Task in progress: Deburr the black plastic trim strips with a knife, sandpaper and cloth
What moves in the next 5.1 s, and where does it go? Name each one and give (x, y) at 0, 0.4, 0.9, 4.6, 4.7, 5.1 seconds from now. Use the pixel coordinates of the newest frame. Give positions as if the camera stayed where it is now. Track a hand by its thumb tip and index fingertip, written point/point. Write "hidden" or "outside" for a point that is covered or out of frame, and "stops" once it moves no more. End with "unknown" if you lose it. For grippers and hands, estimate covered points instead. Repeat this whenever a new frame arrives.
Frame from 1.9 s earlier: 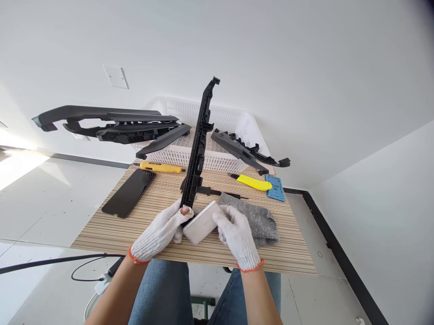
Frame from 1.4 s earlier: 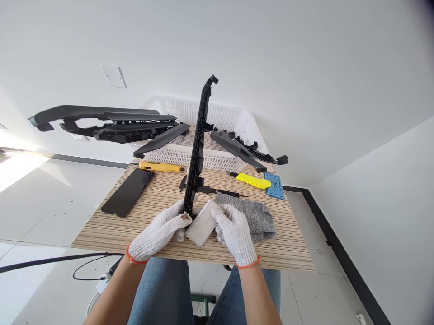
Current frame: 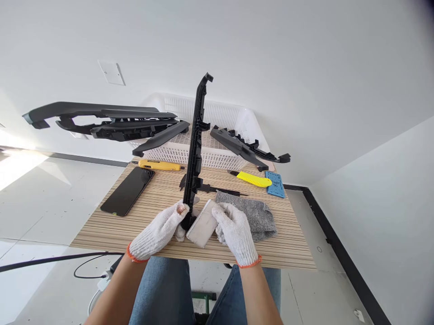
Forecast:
white and grey sanding pad: (204, 224) (204, 224) (230, 204) (222, 190) stops
yellow and black utility knife: (251, 179) (251, 179) (251, 179) (213, 225) (211, 225) (217, 220)
right hand: (211, 208)/(210, 212) (211, 208)/(209, 212) (244, 197)/(235, 197) (217, 232)/(214, 232) (215, 232)/(214, 231) (218, 227)/(216, 229)

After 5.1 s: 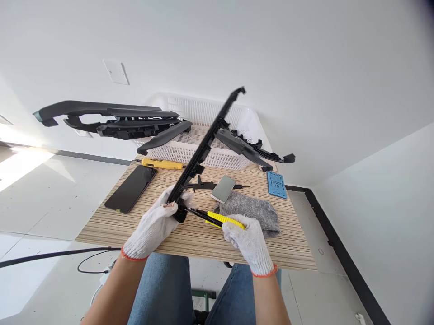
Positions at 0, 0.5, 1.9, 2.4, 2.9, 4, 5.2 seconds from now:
long black plastic trim strip: (203, 150) (175, 148) (182, 150) (180, 150) (177, 150) (181, 145) hidden
yellow and black utility knife: (218, 218) (219, 215) (215, 219) (214, 220) (215, 223) (226, 227) (222, 230)
left hand: (180, 202)/(183, 183) (179, 212)/(185, 191) (189, 199)/(189, 209) unknown
right hand: (219, 226)/(217, 227) (220, 224)/(219, 225) (217, 225)/(216, 227) (216, 225)/(216, 227) (217, 229)/(216, 227) (227, 232)/(225, 228) (226, 232)/(226, 229)

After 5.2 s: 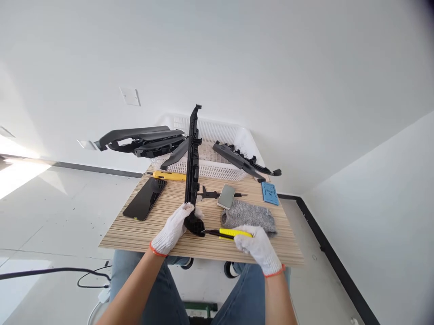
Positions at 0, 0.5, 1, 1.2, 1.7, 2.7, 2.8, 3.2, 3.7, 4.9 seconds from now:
long black plastic trim strip: hidden (187, 173) (194, 180) (199, 179) (199, 181) (200, 183) (201, 184) (204, 189) (205, 187) (197, 190)
yellow and black utility knife: (228, 234) (231, 227) (233, 223) (232, 224) (231, 222) (231, 224) stops
right hand: (232, 235)/(230, 233) (235, 229)/(230, 231) (236, 227)/(233, 229) (235, 227)/(232, 229) (235, 228)/(234, 228) (235, 229)/(233, 229) (235, 228)/(233, 228) stops

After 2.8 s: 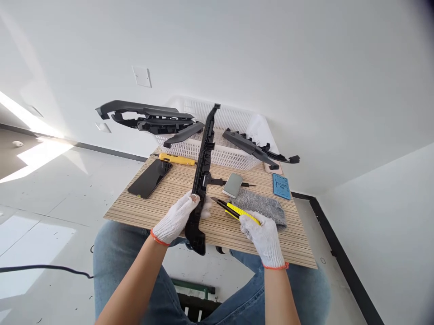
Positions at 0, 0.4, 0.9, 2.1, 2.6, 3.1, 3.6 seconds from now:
long black plastic trim strip: (206, 168) (208, 173) (210, 171) (201, 172) (201, 178) (204, 174) (207, 170)
yellow and black utility knife: (235, 211) (237, 212) (237, 213) (238, 212) (237, 224) (228, 224) (227, 218)
right hand: (238, 216)/(237, 216) (240, 217)/(238, 217) (240, 217)/(238, 217) (241, 217)/(239, 218) (240, 229)/(235, 224) (230, 231)/(228, 224) (228, 221)/(226, 221)

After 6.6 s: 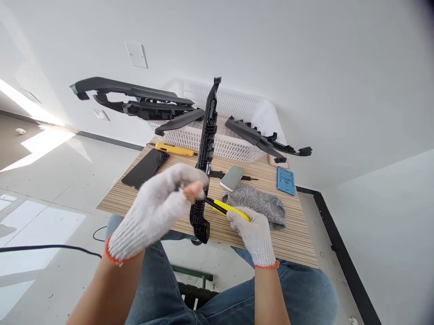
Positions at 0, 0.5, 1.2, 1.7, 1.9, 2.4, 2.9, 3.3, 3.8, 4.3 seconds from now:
left hand: (195, 187)/(193, 180) (206, 199)/(212, 198) (199, 186)/(202, 181) unknown
right hand: (227, 212)/(226, 214) (236, 211)/(235, 217) (227, 216)/(226, 216) (227, 213)/(225, 214) stops

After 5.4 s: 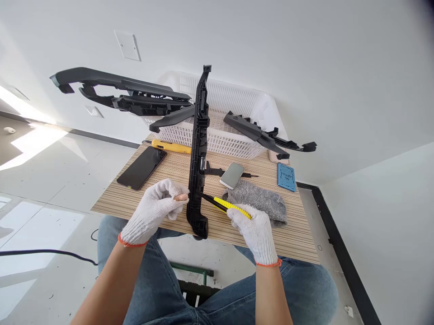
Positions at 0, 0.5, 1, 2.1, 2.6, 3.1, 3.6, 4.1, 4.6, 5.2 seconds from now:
long black plastic trim strip: (199, 150) (199, 150) (199, 150) (199, 152) (206, 160) (206, 163) (208, 166) (210, 168) (210, 169) (213, 166)
yellow and black utility knife: (225, 205) (225, 205) (225, 205) (236, 203) (235, 204) (235, 203) (232, 204) stops
left hand: (192, 196)/(172, 202) (193, 193)/(186, 199) (190, 193)/(188, 185) (205, 187)/(208, 176) (207, 175)/(206, 167) (208, 172)/(206, 186) (193, 164)/(210, 184) (198, 171)/(215, 185) (199, 172)/(216, 186) (202, 189)/(209, 205)
right hand: (226, 209)/(226, 211) (226, 209)/(226, 210) (227, 209)/(226, 210) (241, 209)/(241, 216) (241, 210)/(239, 215) (241, 210)/(239, 215) (237, 211)/(233, 212) (233, 210)/(231, 210) stops

